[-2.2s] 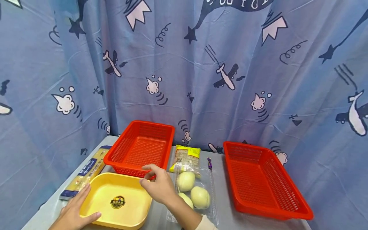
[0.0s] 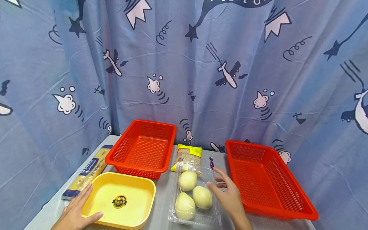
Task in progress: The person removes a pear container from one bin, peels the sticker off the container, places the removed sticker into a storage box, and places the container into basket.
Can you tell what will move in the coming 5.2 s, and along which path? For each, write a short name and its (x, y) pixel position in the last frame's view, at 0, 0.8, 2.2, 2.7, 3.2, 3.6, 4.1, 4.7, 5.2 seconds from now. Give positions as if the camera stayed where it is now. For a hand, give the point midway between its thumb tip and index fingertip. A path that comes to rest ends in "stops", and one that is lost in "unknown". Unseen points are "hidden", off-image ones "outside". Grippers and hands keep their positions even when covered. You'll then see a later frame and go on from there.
left hand: (104, 197) (105, 196) (104, 194) (107, 183) (114, 178) (124, 177) (142, 173) (161, 174) (179, 177)
right hand: (216, 174) (216, 181) (213, 186) stops

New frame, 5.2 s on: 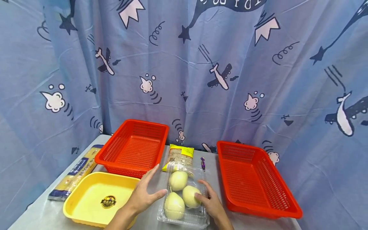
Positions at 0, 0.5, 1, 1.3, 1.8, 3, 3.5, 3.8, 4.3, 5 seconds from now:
clear plastic container of pears: (185, 195) (185, 195) (185, 195) (185, 195) (184, 195) (183, 188) (174, 178) (166, 169) (151, 152) (139, 144)
left hand: (169, 176) (179, 179) (183, 181) (182, 182) (182, 182) (180, 175) (171, 164) (163, 155) (148, 140) (137, 134)
right hand: (203, 186) (203, 186) (203, 186) (203, 186) (203, 185) (205, 180) (196, 169) (188, 160) (172, 143) (159, 137)

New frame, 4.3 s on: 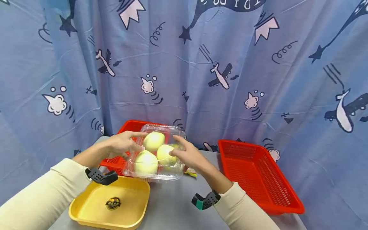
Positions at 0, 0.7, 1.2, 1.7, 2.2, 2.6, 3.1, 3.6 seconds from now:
clear plastic container of pears: (156, 153) (143, 145) (141, 142) (138, 145) (139, 145) (139, 147) (139, 150) (140, 151)
left hand: (153, 141) (140, 135) (137, 134) (135, 139) (135, 139) (136, 141) (135, 147) (134, 148)
right hand: (177, 144) (163, 137) (159, 137) (156, 140) (157, 142) (156, 145) (153, 151) (153, 153)

